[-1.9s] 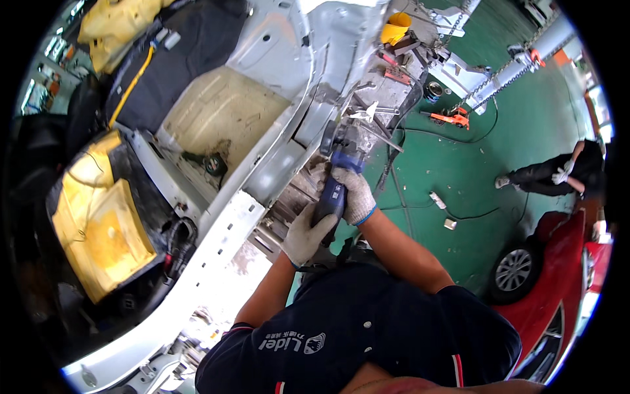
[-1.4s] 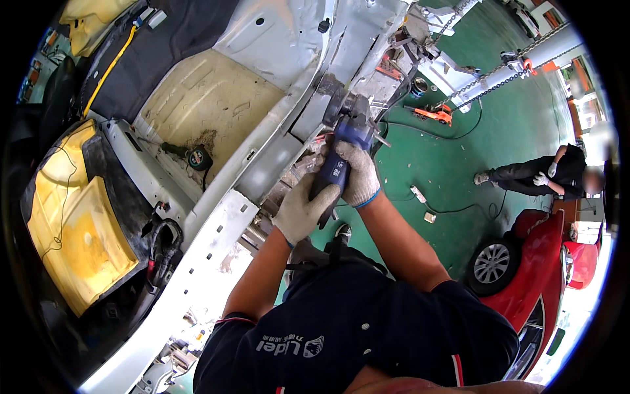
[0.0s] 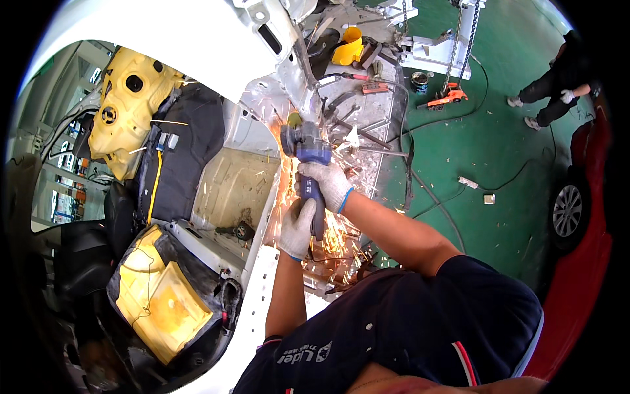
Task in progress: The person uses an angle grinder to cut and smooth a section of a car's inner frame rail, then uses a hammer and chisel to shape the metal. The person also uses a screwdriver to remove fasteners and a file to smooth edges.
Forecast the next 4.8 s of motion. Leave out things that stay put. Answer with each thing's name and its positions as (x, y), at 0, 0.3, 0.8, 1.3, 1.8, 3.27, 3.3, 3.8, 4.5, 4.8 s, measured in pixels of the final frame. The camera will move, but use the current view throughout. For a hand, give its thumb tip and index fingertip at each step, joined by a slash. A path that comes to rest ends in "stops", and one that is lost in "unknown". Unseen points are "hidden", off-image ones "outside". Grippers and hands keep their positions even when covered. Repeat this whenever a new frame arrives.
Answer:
blue angle grinder: (311, 172) (312, 170) (309, 170) (310, 170) (312, 173) (361, 244) (362, 244) (374, 256) (357, 289) (329, 323)
left hand: (311, 200)/(314, 202) (313, 198)/(318, 204) (308, 199)/(314, 202) (305, 199)/(313, 207) (310, 202)/(313, 204) (385, 277)/(382, 256) (384, 275)/(383, 256) (402, 274)/(406, 270) (390, 302)/(385, 304) (359, 334)/(356, 336)
right hand: (301, 165)/(301, 167) (302, 166)/(302, 167) (299, 166)/(298, 164) (298, 167)/(296, 168) (303, 168)/(302, 169) (387, 231)/(382, 243) (386, 232)/(381, 244) (389, 251)/(386, 258) (393, 265)/(399, 271) (399, 224)/(405, 226)

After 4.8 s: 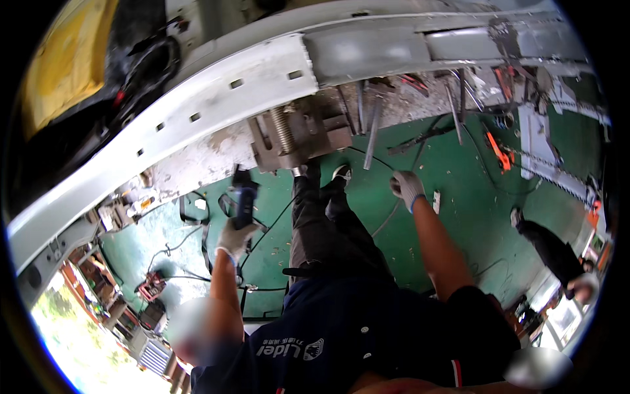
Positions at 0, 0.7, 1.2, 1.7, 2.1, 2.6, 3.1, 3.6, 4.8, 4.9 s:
blue angle grinder: (243, 200) (216, 170) (207, 160) stops
steel-handled hammer: (374, 130) (374, 156) (376, 127) (367, 138) (376, 117) (386, 128) (383, 227) (354, 220) (391, 221) (419, 226)
dark steel chisel: hidden hidden hidden hidden hidden hidden hidden hidden (411, 197) (442, 222)
left hand: (255, 225)/(248, 221) (229, 166)/(213, 174) (264, 214)/(240, 214) (319, 217)/(309, 206) (361, 157)/(363, 129) (355, 135)/(351, 120) (359, 166)/(358, 157) (372, 136)/(372, 121) (424, 201)/(416, 198) (456, 235)/(457, 212)
right hand: (394, 170)/(396, 178) (359, 131)/(371, 119) (361, 120)/(368, 115) (367, 128)/(368, 126) (364, 136)/(364, 138) (378, 156)/(377, 150) (371, 234)/(383, 226) (350, 228)/(352, 224) (386, 231)/(392, 220) (410, 239)/(417, 225)

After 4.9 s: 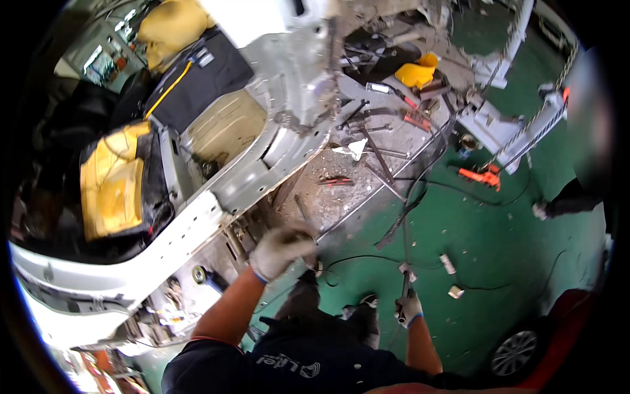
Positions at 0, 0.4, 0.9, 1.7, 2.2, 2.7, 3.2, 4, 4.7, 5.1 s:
steel-handled hammer: (406, 287) (458, 269) (373, 284) (216, 178) (158, 132) (222, 202) (214, 186) (185, 149) (173, 144) (221, 156)
dark steel chisel: (295, 241) (265, 157) (276, 126) (299, 118) (324, 104) (316, 131) (319, 108) (314, 95) (315, 105) (314, 110)
left hand: (314, 246)/(318, 234) (282, 128)/(292, 139) (282, 101)/(296, 116) (303, 94)/(309, 97) (322, 91)/(334, 105) (315, 105)/(322, 123) (316, 85)/(326, 99) (308, 77)/(322, 93) (308, 79)/(324, 96) (309, 93)/(322, 106)
right hand: (400, 301)/(405, 287) (425, 290)/(436, 278) (371, 289)/(377, 287) (228, 208)/(268, 185) (182, 161)/(228, 157) (260, 226)/(274, 213) (241, 223)/(292, 205) (204, 178)/(244, 178) (176, 181)/(243, 186) (243, 172)/(277, 182)

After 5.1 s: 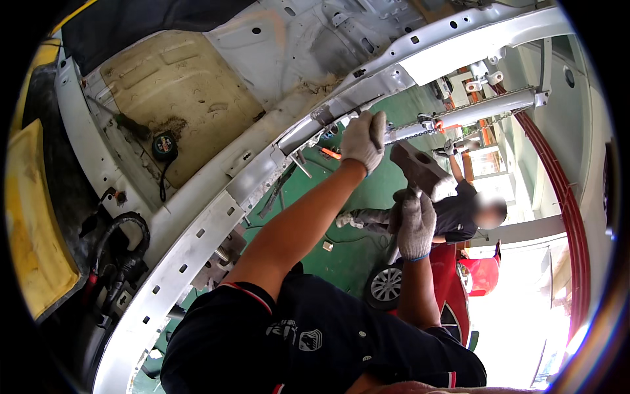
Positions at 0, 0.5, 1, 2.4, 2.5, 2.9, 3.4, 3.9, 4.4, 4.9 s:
blue angle grinder: hidden hidden (219, 284) (247, 356) (263, 336) (339, 200) (343, 167) (336, 153) stops
steel-handled hammer: (416, 185) (342, 235) (271, 218) (252, 208) stops
dark steel chisel: (374, 130) (274, 186) (197, 144) stops
left hand: (377, 115)/(374, 126) (300, 167)/(292, 164) (171, 184)/(157, 181) (255, 362)/(235, 355) (274, 355)/(252, 341) (321, 250)/(305, 212) (313, 211)/(311, 191) (304, 182)/(295, 176) (310, 183)/(297, 176) (300, 180)/(288, 173)
right hand: (408, 194)/(395, 195) (333, 241)/(332, 244) (262, 220)/(261, 218) (286, 272)/(276, 266) (290, 297)/(270, 287) (340, 191)/(311, 182) (338, 150)/(329, 148) (339, 138)/(327, 137) (340, 137)/(328, 134) (342, 136)/(332, 133)

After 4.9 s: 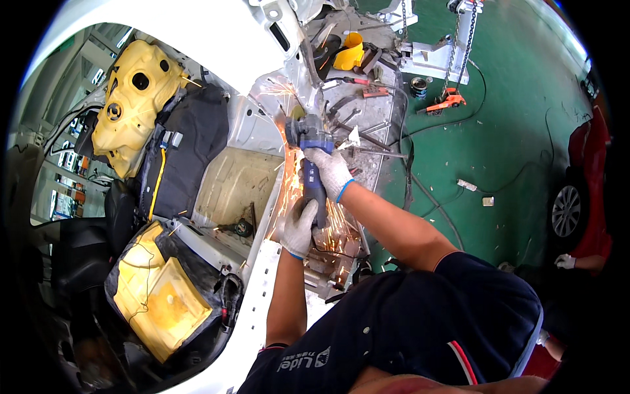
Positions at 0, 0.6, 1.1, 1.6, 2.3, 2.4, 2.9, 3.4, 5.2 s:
blue angle grinder: (313, 165) (311, 164) (312, 166) (314, 168) (315, 175) (312, 183) (350, 215) (346, 212) (379, 226)
left hand: (313, 204)/(316, 199) (309, 201)/(311, 197) (311, 202)/(314, 197) (312, 201)/(313, 197) (316, 211)/(317, 206) (317, 221)/(320, 216) (366, 251)/(366, 240) (364, 256)/(358, 236) (404, 252)/(394, 245)
right hand: (307, 152)/(306, 153) (304, 151)/(302, 152) (305, 151)/(304, 152) (307, 150)/(306, 154) (309, 161)/(306, 167) (304, 170)/(303, 174) (354, 203)/(352, 207) (355, 200)/(350, 205) (381, 220)/(376, 225)

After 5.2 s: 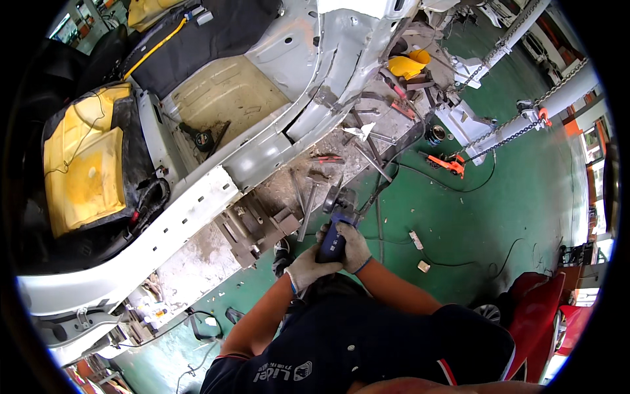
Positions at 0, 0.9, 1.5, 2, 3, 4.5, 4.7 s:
blue angle grinder: (337, 229) (253, 275) (233, 305) (305, 186) (326, 106) (354, 133) (365, 114)
left hand: (340, 266)/(333, 252) (273, 301)/(257, 290) (257, 324)/(246, 321) (290, 242)/(314, 232) (304, 140)/(334, 153) (339, 209)/(357, 183) (357, 157)/(370, 159)
right hand: (340, 223)/(331, 223) (320, 257)/(320, 245) (356, 259)/(363, 258) (293, 188)/(287, 182) (313, 96)/(315, 109) (336, 131)/(348, 129) (343, 113)/(358, 113)

